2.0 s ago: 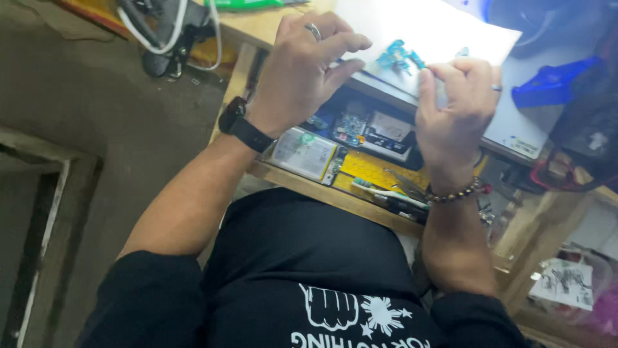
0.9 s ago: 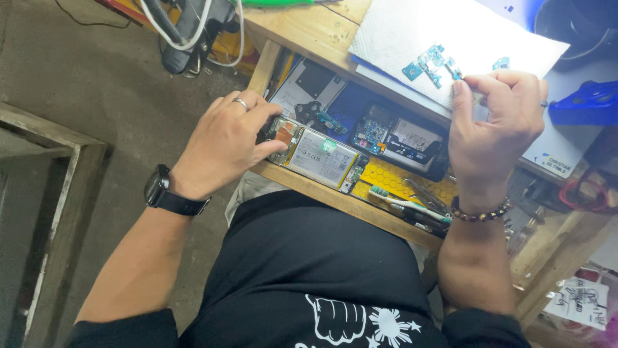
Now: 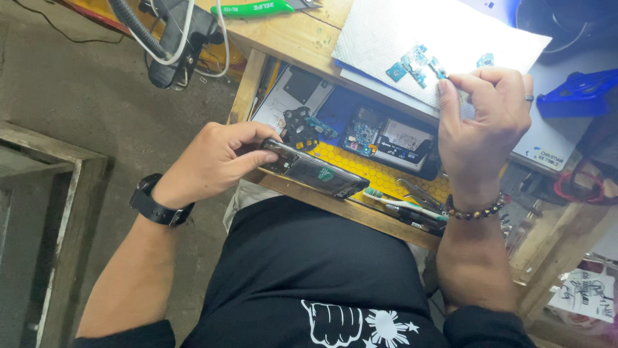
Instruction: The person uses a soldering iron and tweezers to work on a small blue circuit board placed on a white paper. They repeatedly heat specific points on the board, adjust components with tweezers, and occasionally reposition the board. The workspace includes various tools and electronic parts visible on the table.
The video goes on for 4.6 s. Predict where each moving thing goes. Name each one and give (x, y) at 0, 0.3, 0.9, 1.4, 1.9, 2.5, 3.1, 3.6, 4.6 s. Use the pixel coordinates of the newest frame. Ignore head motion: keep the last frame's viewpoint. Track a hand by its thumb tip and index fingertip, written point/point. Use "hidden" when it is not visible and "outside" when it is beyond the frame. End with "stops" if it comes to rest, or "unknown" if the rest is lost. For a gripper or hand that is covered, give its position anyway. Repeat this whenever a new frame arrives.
branched blue circuit board: (416, 66) (428, 72) (428, 72) (428, 72) (428, 72) (428, 72) (428, 72) (428, 72) (445, 66)
narrow blue circuit board: (322, 129) (322, 129) (361, 120) (402, 112) (443, 77) (441, 75) (448, 74) (451, 73) (451, 45)
left hand: (271, 156)/(279, 144) (270, 149)/(279, 133) (282, 153)/(290, 130) (282, 150)/(287, 131) (295, 129)/(300, 111) (424, 86)/(428, 58) (422, 86)/(425, 66) (431, 68)/(423, 67) (424, 42)/(414, 51)
right hand: (446, 89)/(450, 86) (443, 92)/(451, 85) (339, 146)/(350, 139) (399, 121)/(407, 118) (448, 94)/(461, 90) (452, 92)/(474, 81) (462, 88)/(479, 74) (464, 84)/(475, 77) (450, 85)/(460, 81)

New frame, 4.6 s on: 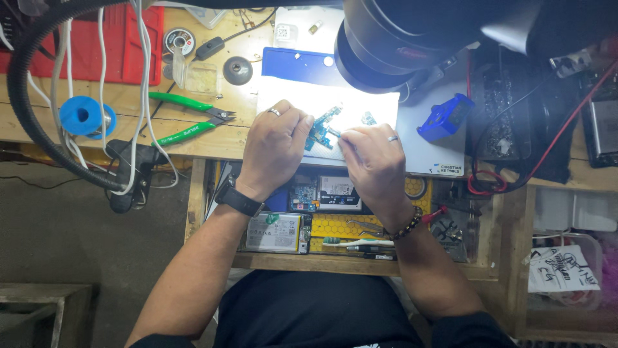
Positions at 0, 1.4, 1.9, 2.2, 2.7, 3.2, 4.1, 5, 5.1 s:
branched blue circuit board: (323, 134) (384, 236) stops
left hand: (310, 118)/(308, 124) (315, 124)/(310, 127) (312, 123)/(308, 126) (309, 122)/(310, 120) (314, 131)/(311, 116) (317, 129)/(312, 114) (320, 137)/(312, 120) (318, 131)/(311, 115) (317, 130)/(311, 112)
right hand: (341, 140)/(344, 137) (397, 229)/(394, 221) (343, 128)/(348, 116) (341, 127)/(346, 122) (340, 128)/(346, 124) (336, 134)/(346, 131) (336, 135)/(346, 125) (330, 135)/(345, 129) (330, 136)/(345, 129)

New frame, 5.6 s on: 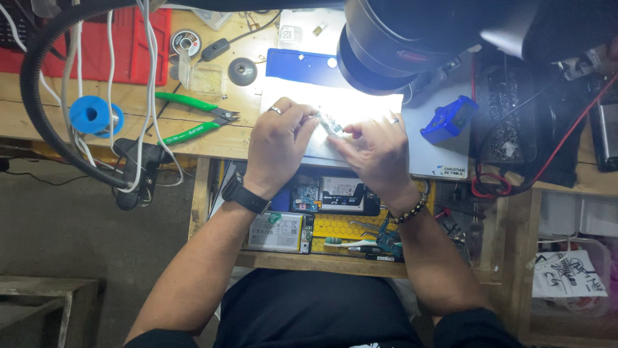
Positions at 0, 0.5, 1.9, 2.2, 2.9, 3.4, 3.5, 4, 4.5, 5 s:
green-grip soldering iron: hidden hidden hidden hidden hidden hidden hidden (424, 161) (381, 157) (376, 153)
left hand: (315, 121)/(314, 114) (329, 148)/(323, 103) (346, 145)/(331, 106) (342, 137)/(331, 104) (341, 143)/(329, 109) (338, 143)/(325, 109) (337, 142)/(323, 109) stops
right hand: (330, 140)/(349, 133) (339, 143)/(364, 141) unknown

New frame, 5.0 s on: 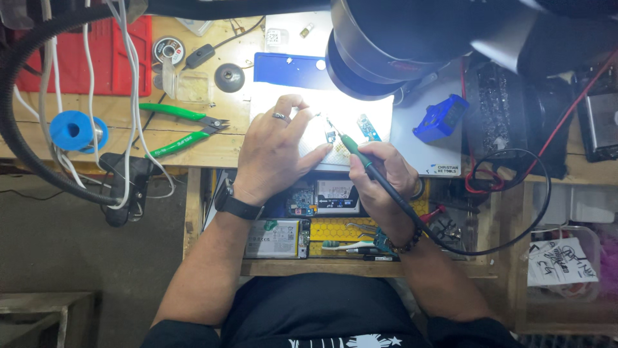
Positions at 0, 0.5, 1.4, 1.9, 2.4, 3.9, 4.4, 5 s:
narrow blue circuit board: (327, 129) (327, 129) hidden hidden hidden (323, 113) (317, 115) (314, 122)
green-grip soldering iron: (366, 162) (366, 163) (393, 159) (389, 161) (388, 163) (372, 158) (362, 157) (355, 161)
left hand: (327, 147)/(311, 115) (327, 148)/(312, 116) (344, 126)/(321, 108) (343, 126)/(321, 110) (342, 127)/(320, 110) (317, 132)/(301, 114) (318, 135)/(303, 99) (315, 142)/(302, 109)
right hand: (353, 157)/(364, 149) (352, 156)/(363, 149) (378, 151)/(388, 143) (378, 154)/(389, 146) (378, 156)/(389, 148) (357, 150)/(366, 140) (352, 155)/(362, 143) (345, 160)/(352, 146)

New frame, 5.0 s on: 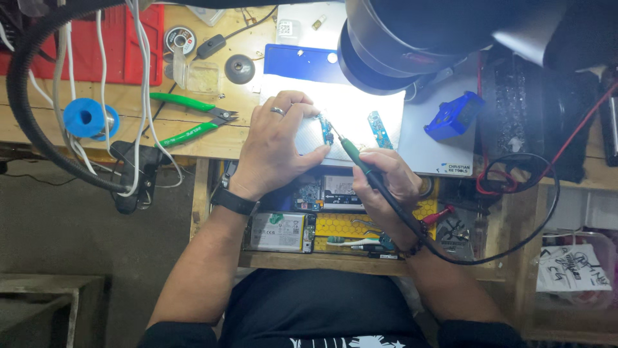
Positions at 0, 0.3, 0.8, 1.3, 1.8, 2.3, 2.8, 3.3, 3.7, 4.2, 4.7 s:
narrow blue circuit board: (325, 129) (325, 129) (324, 130) (318, 126) (315, 122) (306, 135) stops
green-grip soldering iron: (366, 170) (365, 171) (365, 171) (380, 170) (418, 170) (416, 178) (421, 175) (426, 172) (427, 176) (423, 175) (405, 177)
curved metal tweezers: (369, 225) (369, 225) (369, 225) (369, 225) (369, 225) (369, 225) (369, 225) (373, 230) (373, 241) (291, 180) (196, 108)
left hand: (325, 149)/(313, 114) (325, 152)/(312, 116) (327, 152)/(311, 119) (320, 145)/(310, 113) (308, 144)/(304, 123) (299, 144)/(299, 142) (363, 239)/(367, 230) (356, 237)/(357, 232) (361, 260)/(369, 253) (370, 263)/(382, 253) (185, 130)/(186, 119)
right hand: (356, 168)/(364, 154) (354, 169)/(363, 156) (354, 169)/(361, 155) (370, 166)/(378, 154) (404, 157)/(412, 149) (409, 173)/(411, 162) (416, 170)/(420, 163) (419, 166)/(421, 156) (418, 169)/(422, 159) (414, 168)/(416, 161) (404, 174)/(407, 166)

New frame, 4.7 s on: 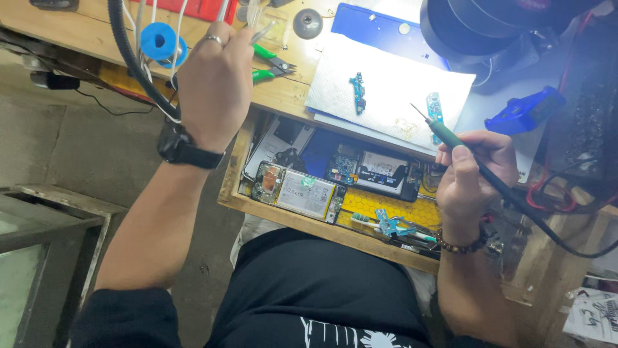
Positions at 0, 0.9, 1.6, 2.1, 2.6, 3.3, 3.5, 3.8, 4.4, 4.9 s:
green-grip soldering iron: (462, 152) (463, 154) (464, 154) (465, 154) (417, 139) (398, 137) stops
curved metal tweezers: (259, 35) (263, 28) (261, 33) (297, 63) (323, 96) stops
left hand: (246, 50)/(249, 39) (241, 40)/(241, 48) (243, 44)/(240, 52) (289, 73)/(284, 68) (319, 102)/(318, 94) (319, 105)/(318, 95) (320, 106)/(318, 96) (320, 105)/(318, 95) (318, 104)/(318, 93) (317, 101)/(318, 91)
right hand: (461, 148)/(466, 140) (463, 150)/(468, 143) (461, 150)/(465, 142) (461, 148)/(469, 138) (410, 135)/(422, 126) (387, 136)/(398, 124) stops

